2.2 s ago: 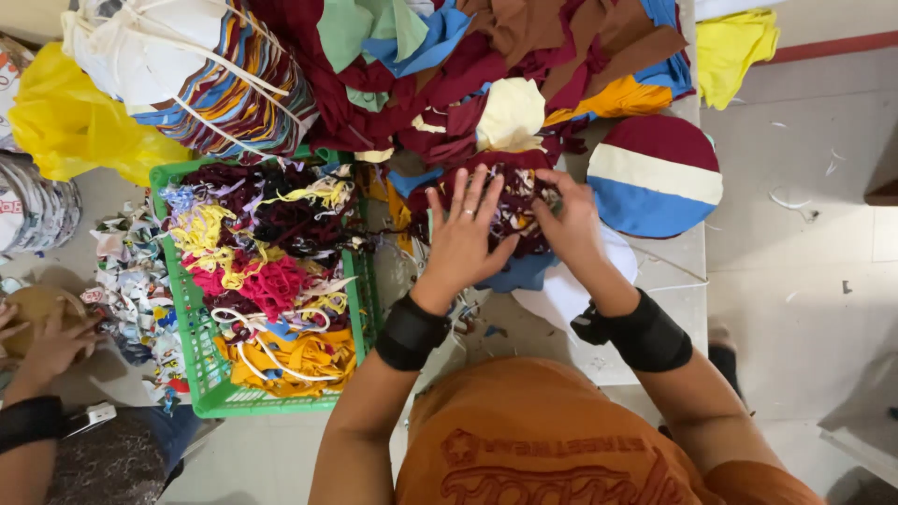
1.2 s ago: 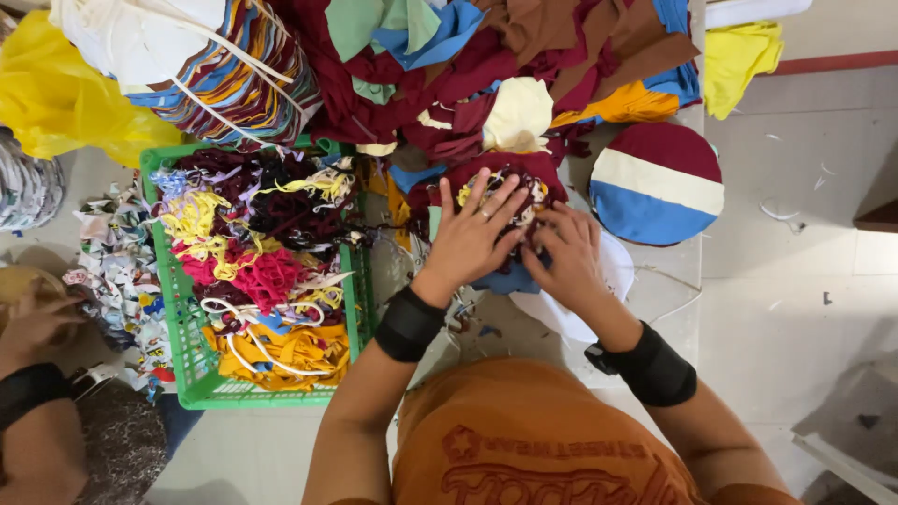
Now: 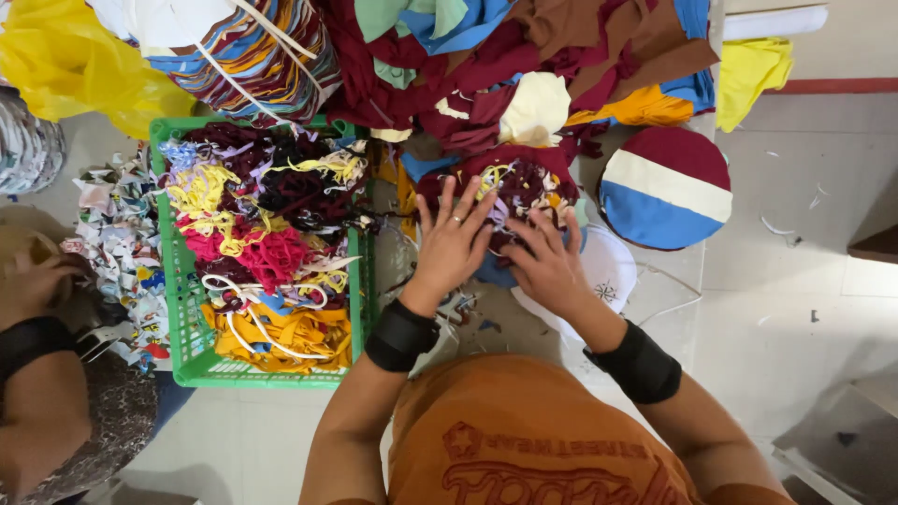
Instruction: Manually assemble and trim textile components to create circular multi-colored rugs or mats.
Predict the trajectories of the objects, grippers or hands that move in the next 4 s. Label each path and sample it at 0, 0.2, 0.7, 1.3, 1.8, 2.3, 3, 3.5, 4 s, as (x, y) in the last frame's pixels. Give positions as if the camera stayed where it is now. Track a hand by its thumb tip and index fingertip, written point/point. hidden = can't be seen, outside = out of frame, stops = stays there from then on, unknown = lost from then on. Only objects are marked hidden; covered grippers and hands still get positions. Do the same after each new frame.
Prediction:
left hand: (490, 227)/(495, 195) (480, 228)/(492, 192) (489, 247)/(485, 238) (529, 247)/(537, 200) (521, 243)/(526, 203) (538, 252)/(539, 199) (492, 211)/(492, 173) (493, 219)/(478, 177) (483, 211)/(471, 172)
right hand: (514, 264)/(508, 252) (512, 272)/(504, 261) (544, 239)/(554, 231) (554, 221)/(581, 186) (531, 264)/(541, 254) (550, 203)/(560, 197) (513, 220)/(516, 174) (515, 208)/(525, 163) (512, 212)/(548, 162)

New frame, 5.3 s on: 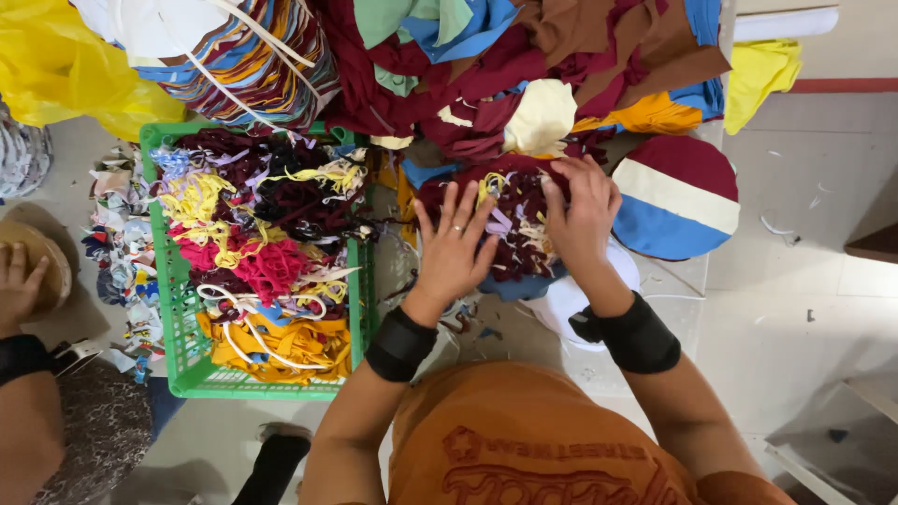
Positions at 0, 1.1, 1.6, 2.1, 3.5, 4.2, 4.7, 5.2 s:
left hand: (494, 238)/(488, 196) (505, 249)/(504, 205) (518, 266)/(520, 220) (518, 257)/(518, 248) (493, 274)/(494, 271) (533, 268)/(534, 218) (537, 270)/(540, 221) (480, 220)/(462, 178)
right hand: (547, 185)/(556, 167) (567, 235)/(574, 224) (564, 231)/(577, 210) (551, 256)/(558, 245) (543, 272)/(554, 269) (572, 218)/(580, 214) (572, 217)/(590, 209) (536, 232)/(558, 185)

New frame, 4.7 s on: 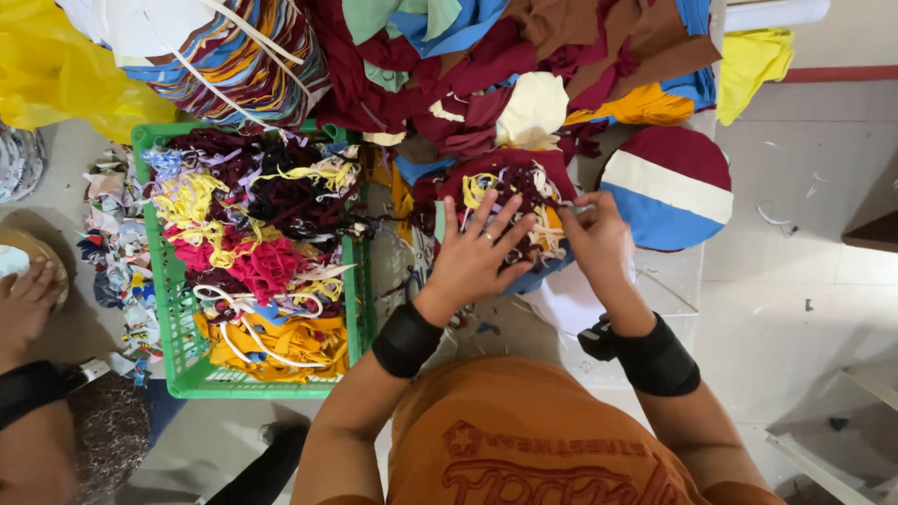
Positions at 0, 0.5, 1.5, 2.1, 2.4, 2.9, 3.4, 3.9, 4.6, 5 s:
cream fabric piece: (532, 109) (532, 109) (532, 109) (532, 109) (532, 109) (532, 109) (545, 99) (659, 85) (676, 66) (605, 115)
left hand: (529, 266)/(531, 217) (471, 217)/(453, 175) (511, 233)/(500, 182) (516, 267)/(502, 201) (491, 219)/(470, 154) (477, 119)/(486, 85) (472, 93)/(474, 83) (502, 51)/outside (461, 34)/(463, 18) outside/(425, 15)
right hand: (563, 213)/(581, 205) (528, 229)/(548, 181) (511, 222)/(515, 180) (501, 250)/(512, 198) (545, 191)/(556, 144) (561, 98)/(567, 78) (545, 90)/(556, 78) (614, 4)/(623, 8) outside outside

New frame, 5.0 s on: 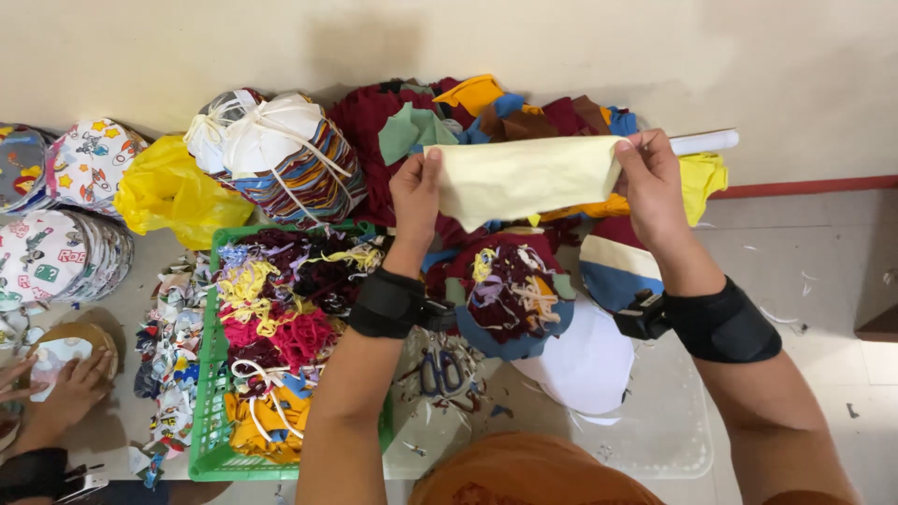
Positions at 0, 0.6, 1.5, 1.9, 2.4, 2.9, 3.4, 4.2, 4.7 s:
cream fabric piece: (525, 178) (525, 208) (494, 231) (513, 263) (541, 235) (537, 234) (537, 208) (555, 202) (607, 204)
cream fabric piece: hidden hidden hidden hidden hidden hidden hidden (477, 199) (396, 172)
left hand: (436, 155)/(445, 166) (432, 172)/(440, 177) (444, 189)/(471, 192) (473, 204)/(491, 206) (486, 228)/(478, 225) (522, 239)/(514, 237) (530, 238)/(523, 226) (431, 183)/(435, 184) (458, 182)/(425, 135)
right hand: (623, 144)/(627, 148) (617, 175)/(620, 176) (546, 229)/(539, 200) (527, 257)/(533, 257) (558, 227)/(563, 225) (552, 230)/(544, 227) (542, 229)/(533, 229) (599, 195)/(588, 199) (653, 175)/(642, 175)

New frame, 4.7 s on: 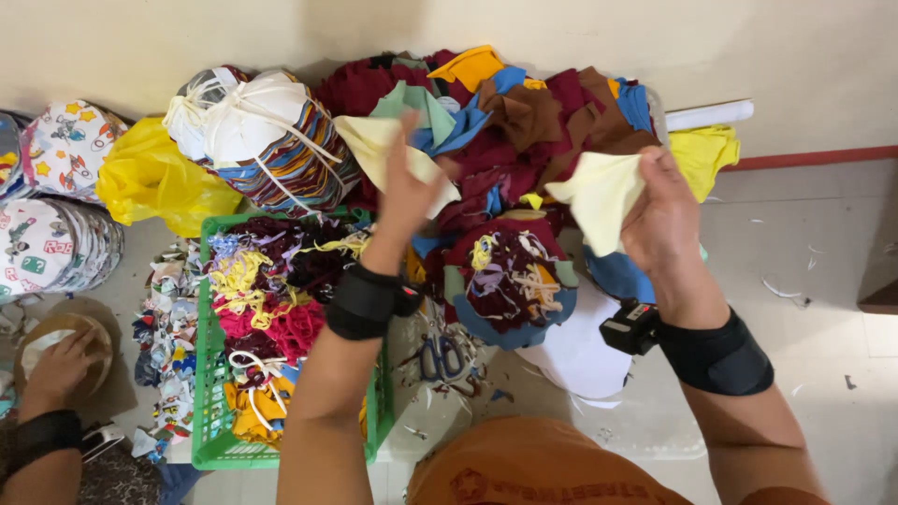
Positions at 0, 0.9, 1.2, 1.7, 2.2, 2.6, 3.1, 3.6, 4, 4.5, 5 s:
cream fabric piece: (600, 196) (510, 251) (494, 250) (503, 268) (493, 242) (494, 268) (493, 268) (494, 271) (495, 270) (494, 256) (495, 250)
left hand: (450, 167)/(414, 117) (463, 242)/(464, 246) (452, 223)/(450, 224) (448, 282)/(438, 275) (417, 237)/(417, 243) (425, 272)/(418, 276) (419, 266)/(417, 272) (424, 276)/(419, 277) (432, 275)/(421, 275) (500, 272)/(494, 241) (502, 278)/(493, 247)
right hand: (653, 155)/(641, 155) (565, 240)/(557, 226) (567, 240)/(564, 216) (550, 273)/(550, 244) (559, 245)/(563, 211) (549, 291)/(550, 252) (549, 289)/(554, 250) (546, 290)/(554, 247) (548, 293)/(565, 247) (509, 272)/(511, 236) (504, 276)/(505, 243)

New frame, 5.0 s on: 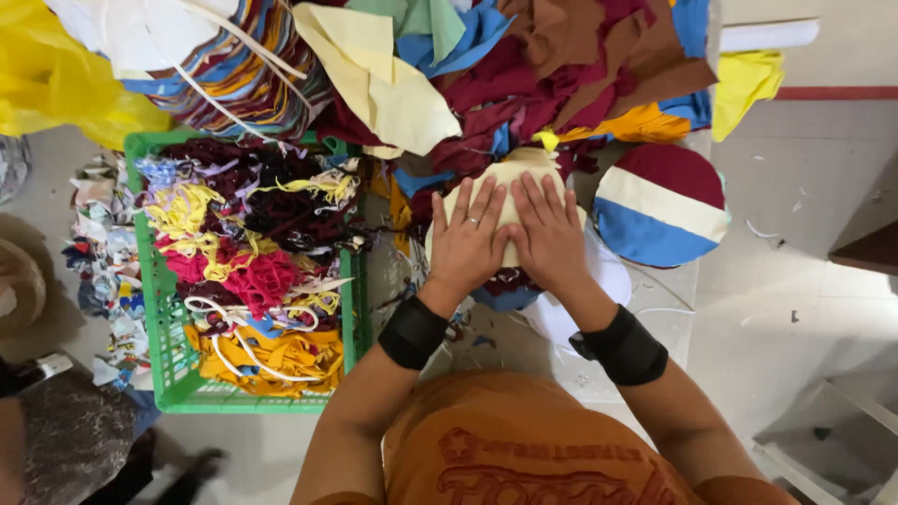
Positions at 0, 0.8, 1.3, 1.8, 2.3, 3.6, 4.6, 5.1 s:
left hand: (508, 229)/(500, 187) (498, 266)/(491, 215) (505, 286)/(503, 238) (507, 290)/(513, 248) (505, 310)/(504, 257) (466, 115)/(466, 53) outside (479, 31)/(477, 13)
right hand: (510, 227)/(515, 184) (502, 277)/(526, 207) (508, 292)/(533, 216) (517, 283)/(534, 214) (514, 298)/(529, 221) (583, 87)/(591, 47) outside outside

